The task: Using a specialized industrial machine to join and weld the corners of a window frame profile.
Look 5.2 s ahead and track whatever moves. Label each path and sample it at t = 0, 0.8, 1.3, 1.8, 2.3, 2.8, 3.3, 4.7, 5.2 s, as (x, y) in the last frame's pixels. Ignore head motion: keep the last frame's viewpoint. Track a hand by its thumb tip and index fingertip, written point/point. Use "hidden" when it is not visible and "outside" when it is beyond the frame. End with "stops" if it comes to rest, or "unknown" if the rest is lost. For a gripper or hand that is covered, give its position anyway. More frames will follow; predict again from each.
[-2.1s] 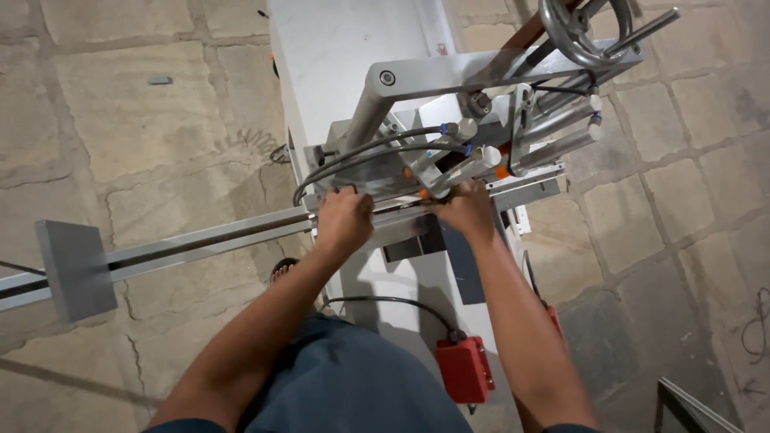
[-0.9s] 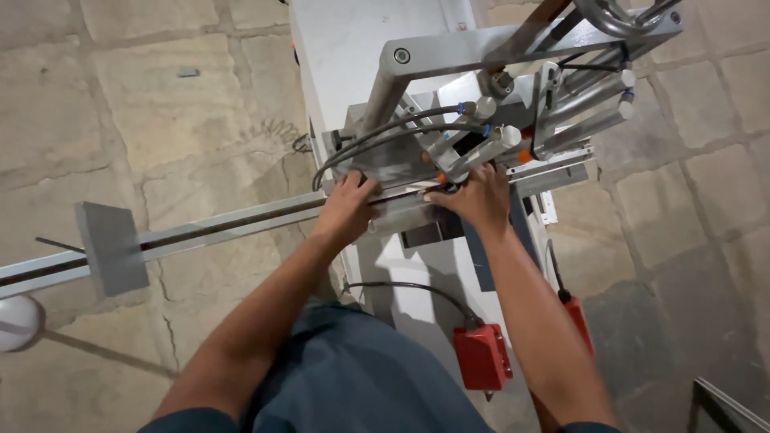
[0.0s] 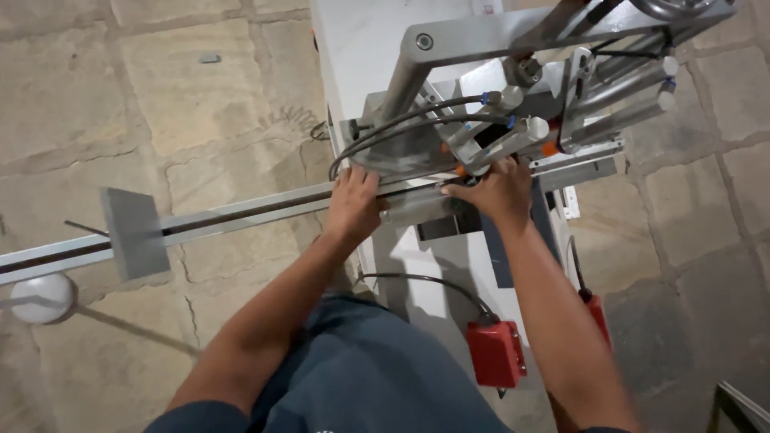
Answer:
short white frame profile: (414, 184) (441, 186) stops
thin metal hand tool: hidden hidden (488, 190) (487, 179) (486, 179) (485, 179) (486, 182) (478, 184) (470, 186)
left hand: (385, 205)/(375, 181) (438, 199)/(432, 176) (422, 199)/(433, 177) (431, 201)/(433, 177) (415, 200)/(431, 177) (445, 211)/(433, 177) (446, 212)/(432, 177) (428, 199)/(429, 190) (426, 198)/(427, 184)
right hand: (444, 193)/(463, 153) (493, 174)/(489, 160) (505, 177)/(508, 166) (501, 184)/(494, 178) (499, 181)/(492, 175) (500, 180)/(491, 174) (487, 180)/(493, 176) (490, 183)/(483, 179) (482, 185)/(481, 184)

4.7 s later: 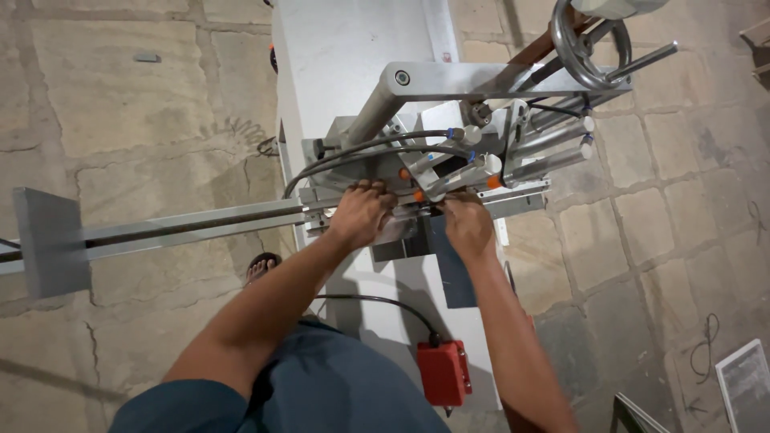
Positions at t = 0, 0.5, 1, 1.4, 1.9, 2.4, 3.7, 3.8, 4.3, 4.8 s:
short white frame profile: (401, 202) (398, 202) (375, 206) (360, 206) (352, 197) (345, 195) (344, 196) (343, 197) (365, 189) (349, 193)
thin metal hand tool: (438, 204) (430, 206) (429, 210) (420, 210) (415, 204) (411, 197) (302, 210) (303, 210) (307, 210) (315, 217)
left hand: (389, 217)/(390, 208) (387, 216)/(388, 202) (346, 225)/(344, 206) (323, 227)/(317, 206) (305, 224)/(300, 211) (301, 223)/(295, 200) (296, 225)/(292, 216) stops
right hand: (449, 205)/(442, 200) (442, 206)/(440, 205) (438, 207)/(439, 210) (429, 206)/(436, 211) (427, 197)/(432, 207) (420, 193)/(424, 193) (320, 215)/(312, 208) (317, 212)/(310, 207) (328, 217)/(313, 206) (310, 222)/(309, 217)

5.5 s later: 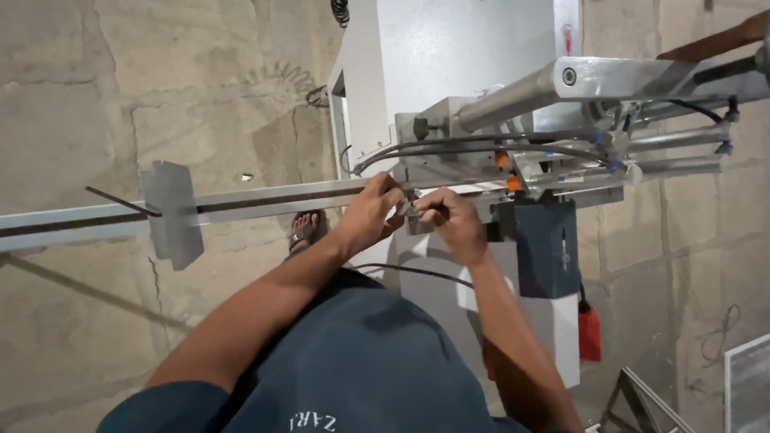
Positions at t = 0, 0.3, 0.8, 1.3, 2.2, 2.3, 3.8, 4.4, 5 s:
short white frame profile: (467, 188) (466, 187) (472, 190) (470, 189) (463, 193) (462, 194) (469, 193) (455, 190) (480, 175)
left hand: (401, 217)/(400, 202) (402, 217)/(400, 203) (403, 215)/(401, 204) (403, 214)/(401, 204) (401, 217)/(400, 205) (401, 217)/(400, 206) (402, 215)/(399, 202) (398, 216)/(395, 204) (406, 207)/(411, 190)
right hand: (424, 213)/(422, 205) (424, 212)/(423, 207) (432, 208)/(426, 205) (435, 208)/(424, 207) (430, 210)/(423, 207) (427, 214)/(421, 213) (425, 214)/(419, 210) (410, 205)/(420, 202) (439, 206)/(445, 205)

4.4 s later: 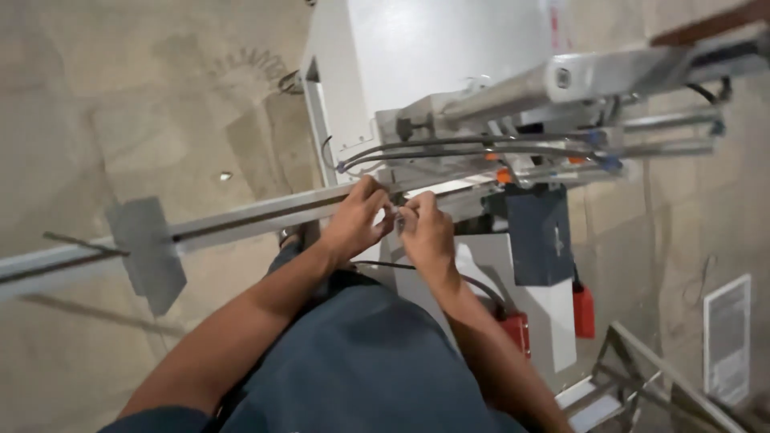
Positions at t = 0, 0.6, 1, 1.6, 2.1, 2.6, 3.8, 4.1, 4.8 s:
short white frame profile: (448, 186) (473, 169) (473, 169) (473, 169) (473, 169) (455, 181) (548, 186) (549, 163) (563, 160)
thin metal hand tool: hidden hidden hidden (496, 235) (493, 250) hidden hidden (587, 240) (531, 162)
left hand: (391, 220)/(388, 208) (399, 211)/(403, 194) unknown
right hand: (403, 208)/(413, 204) (432, 210)/(439, 210) (471, 214)/(478, 215) (495, 244)/(496, 238) (518, 233)/(515, 232) (513, 184)/(511, 172) (590, 199)/(593, 191) (604, 162)/(601, 160) (589, 149)/(594, 148)

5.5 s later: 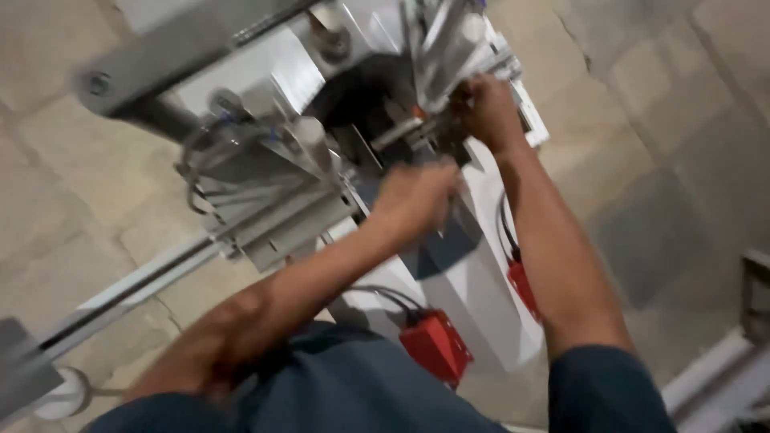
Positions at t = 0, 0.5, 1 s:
left hand: (441, 210)/(451, 197) (464, 413)/(464, 403) (466, 398)/(468, 389)

